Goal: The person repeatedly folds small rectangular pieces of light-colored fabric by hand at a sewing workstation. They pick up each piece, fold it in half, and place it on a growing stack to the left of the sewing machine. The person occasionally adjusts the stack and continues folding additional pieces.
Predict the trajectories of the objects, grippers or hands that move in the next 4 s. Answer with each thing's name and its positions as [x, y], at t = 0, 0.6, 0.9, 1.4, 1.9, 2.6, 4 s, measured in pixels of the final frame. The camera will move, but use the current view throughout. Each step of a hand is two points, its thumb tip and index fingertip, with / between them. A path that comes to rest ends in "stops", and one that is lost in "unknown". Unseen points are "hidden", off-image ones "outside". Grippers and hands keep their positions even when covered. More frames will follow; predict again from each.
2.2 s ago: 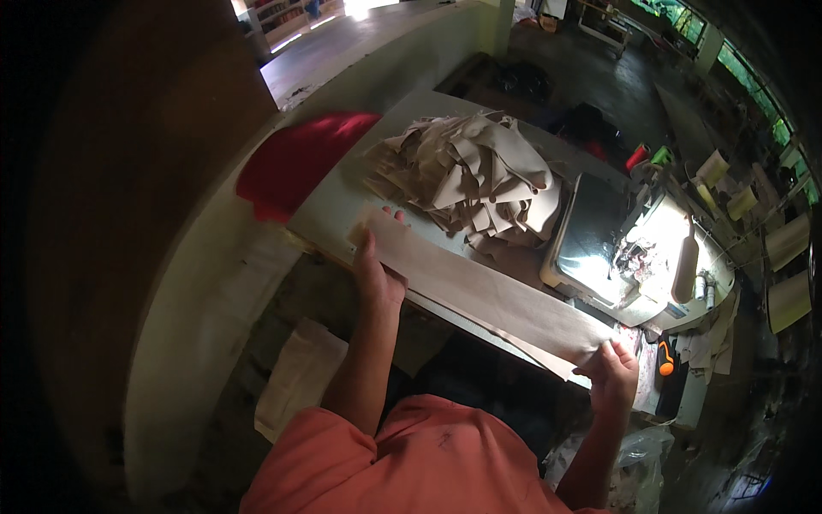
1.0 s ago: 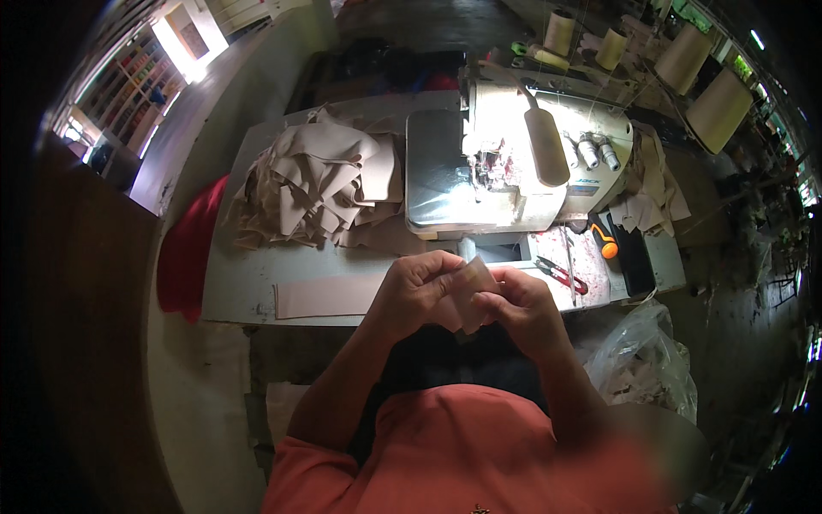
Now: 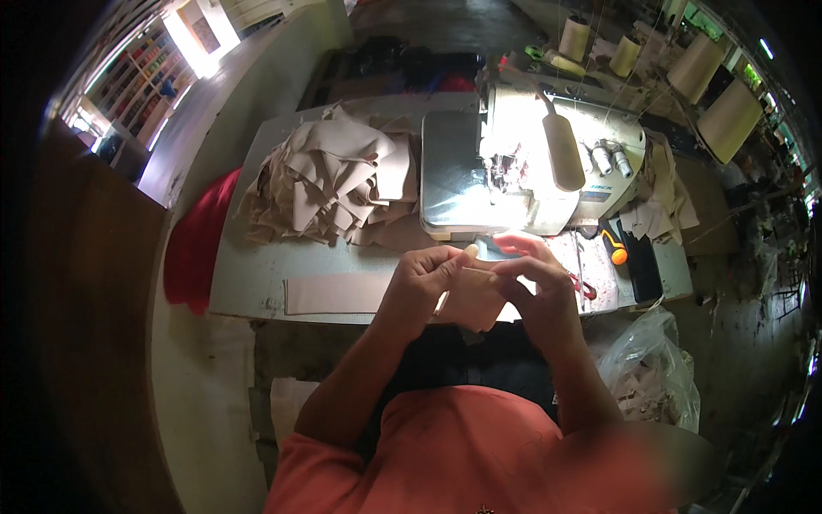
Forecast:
beige fabric strip: [473, 297] [474, 295] [474, 292] [458, 266] [480, 240] [465, 206] hidden
beige fabric strip: [360, 293] [360, 293] [360, 293] [360, 293] [360, 293] [360, 293] [402, 291]
left hand: [461, 253]/[475, 267] [470, 273]/[478, 270] [463, 273]/[468, 269] [463, 234]/[460, 225] [468, 226]/[476, 215] [460, 201]/[466, 188] [501, 290]/[492, 281]
right hand: [494, 286]/[496, 280] [497, 275]/[499, 270] [504, 280]/[506, 268] [481, 279]/[478, 277] [495, 259]/[492, 247] [505, 250]/[497, 239] [524, 287]/[526, 275]

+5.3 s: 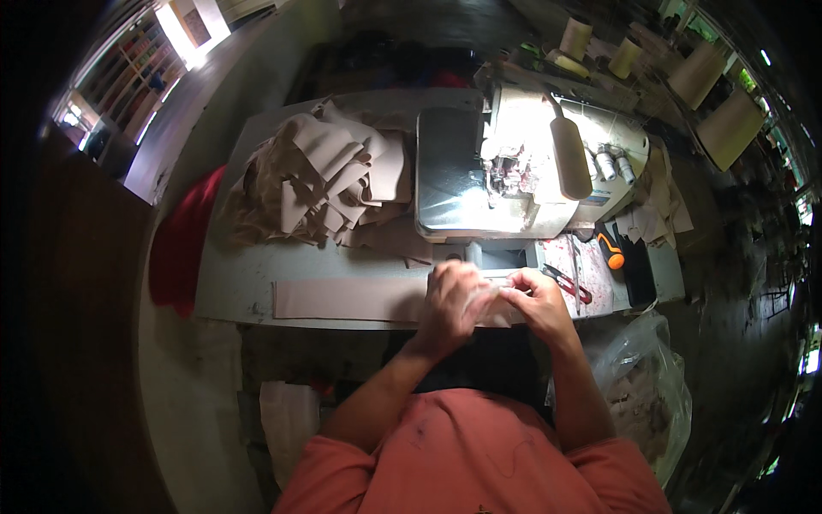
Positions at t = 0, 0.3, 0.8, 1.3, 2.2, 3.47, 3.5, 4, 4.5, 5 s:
beige fabric strip: [396, 299] [393, 298] [457, 296] [471, 311] [477, 227] hidden hidden hidden hidden hidden
beige fabric strip: hidden [349, 300] [349, 300] [349, 300] [349, 300] [349, 300] [349, 300] [395, 302] [390, 286] [467, 295]
left hand: [487, 301]/[485, 292] [302, 301]/[331, 275] [468, 325]/[449, 262] [477, 279]/[475, 278] [463, 220]/[469, 208] [436, 276]/[438, 265] [455, 289]/[454, 279] [484, 294]/[480, 295] [289, 294]/[313, 271] [476, 326]/[456, 268]
right hand: [503, 293]/[505, 289] [492, 285]/[488, 280] [478, 274]/[459, 278] [487, 301]/[485, 285] [490, 252]/[485, 238] [533, 292]/[526, 287] [533, 292]/[526, 288] [511, 292]/[504, 295] [503, 278]/[494, 276] [486, 292]/[469, 299]

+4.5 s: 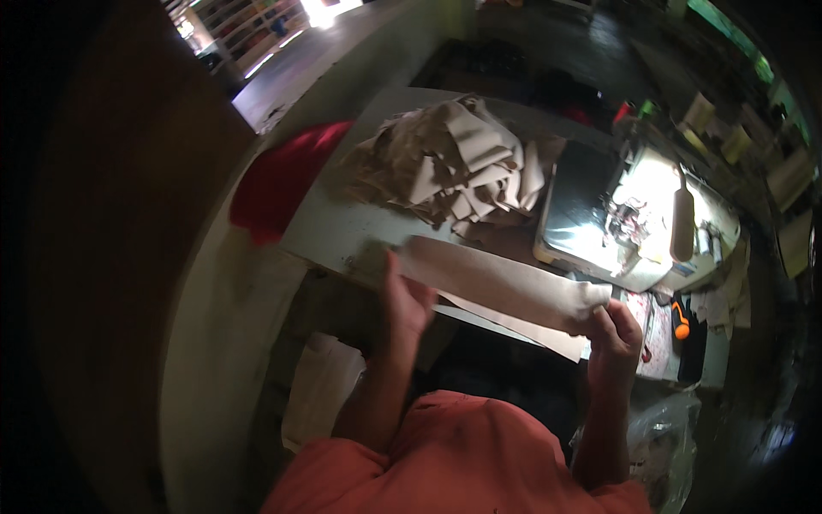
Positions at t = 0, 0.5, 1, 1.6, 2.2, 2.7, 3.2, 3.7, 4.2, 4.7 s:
beige fabric strip: [501, 283] [560, 315] [553, 325] [566, 273] [558, 243] [491, 144] hidden hidden hidden hidden
beige fabric strip: [514, 328] [514, 328] [514, 328] [514, 328] [514, 328] [514, 328] [513, 302] [497, 287] [497, 286] [485, 281]
left hand: [393, 258]/[424, 245] [559, 345]/[564, 287] [572, 307]/[568, 306] [579, 257]/[586, 250] [575, 236]/[586, 224] [499, 118]/[502, 110] [394, 255]/[383, 250] [567, 337]/[561, 325] [560, 331]/[553, 326] [551, 312]/[544, 319]
right hand: [597, 310]/[589, 306] [582, 316]/[565, 318] [576, 339]/[570, 330] [585, 290]/[587, 278] [588, 279]/[584, 268] [590, 335]/[594, 329] [588, 332]/[595, 334] [577, 319]/[586, 297] [575, 311]/[584, 284] [589, 317]/[597, 301]

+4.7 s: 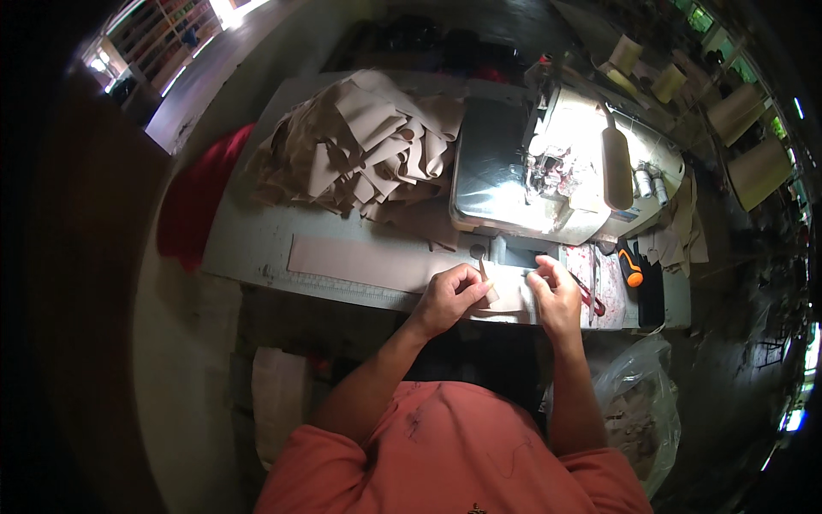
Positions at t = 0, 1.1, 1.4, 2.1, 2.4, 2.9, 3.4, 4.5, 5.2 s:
beige fabric strip: [398, 267] [376, 261] [496, 281] [489, 278] [504, 231] [500, 216] [485, 199] [471, 129] [471, 129]
beige fabric strip: hidden hidden [451, 285] [451, 285] [451, 285] [451, 285] [451, 285] [420, 271] [463, 270]
left hand: [484, 284]/[478, 292] [303, 236]/[305, 207] [491, 323]/[483, 256] [487, 258]/[484, 256] [506, 216]/[506, 207] [505, 204]/[509, 193] [479, 197]/[488, 179] [320, 245]/[311, 250] [505, 307]/[508, 290]
right hand: [527, 281]/[534, 263] [510, 278]/[499, 268] [499, 292]/[484, 283] [499, 296]/[496, 286] [520, 255]/[511, 251] [519, 242]/[511, 230] [531, 259]/[523, 246] [531, 287]/[537, 290] [509, 284]/[507, 265]

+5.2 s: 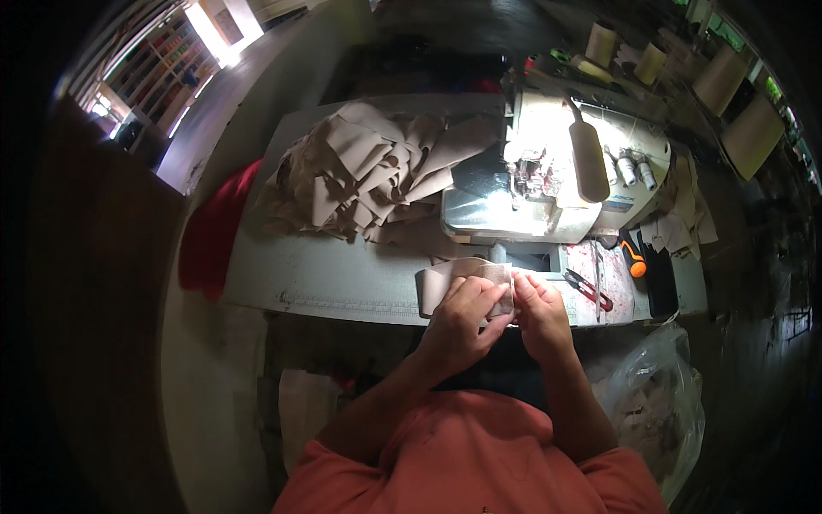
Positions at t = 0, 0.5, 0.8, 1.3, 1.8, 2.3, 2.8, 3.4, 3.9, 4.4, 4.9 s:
beige fabric strip: [462, 280] [479, 307] [475, 301] [470, 291] [471, 297] [474, 302] [465, 309] [457, 306] [494, 239] [498, 233] [487, 209]
left hand: [503, 311]/[504, 294] [489, 288]/[485, 275] [472, 281]/[468, 272] [466, 282]/[465, 260] [464, 284]/[457, 272] [466, 289]/[462, 281] [462, 286]/[465, 275] [450, 279]/[453, 267] [504, 220]/[500, 213] [494, 214]/[498, 205] [482, 211]/[489, 190]
right hand: [507, 288]/[504, 271] [504, 305]/[516, 249] [501, 300]/[507, 257] [497, 292]/[501, 242] [495, 290]/[497, 277] [502, 291]/[504, 279] [498, 296]/[495, 281] [495, 295]/[488, 284] [508, 259]/[501, 253] [513, 254]/[505, 244] [521, 254]/[517, 238]

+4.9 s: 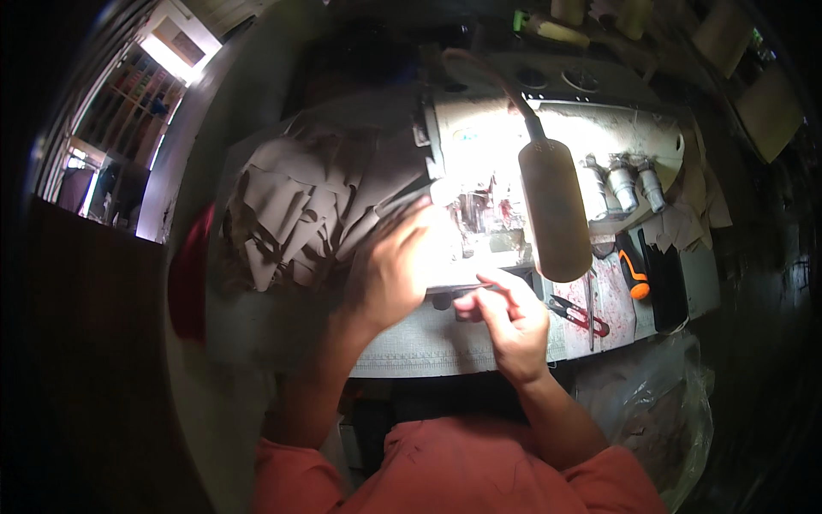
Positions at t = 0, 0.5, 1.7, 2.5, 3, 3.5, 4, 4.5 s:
beige fabric strip: [393, 167] [346, 152] hidden hidden hidden hidden hidden hidden
pile of beige fabric pieces: [302, 209] [302, 209] [279, 213] [261, 237] [264, 224] [291, 205] [267, 217] [267, 212]
thin metal tweezers: hidden [519, 306] hidden hidden [492, 348] hidden hidden hidden
left hand: [430, 252]/[436, 223] [367, 164]/[371, 141] [211, 215]/[207, 205] [294, 398]/[289, 389] [285, 250]/[267, 228] [234, 210]/[222, 202] [243, 254]/[229, 249] [232, 231]/[227, 221]
right hand: [485, 298]/[480, 277] [522, 323]/[518, 313] [319, 164]/[348, 144] [427, 394]/[428, 365] [465, 412]/[457, 384] [313, 232]/[350, 186] [284, 209]/[305, 169] [291, 252]/[312, 204]

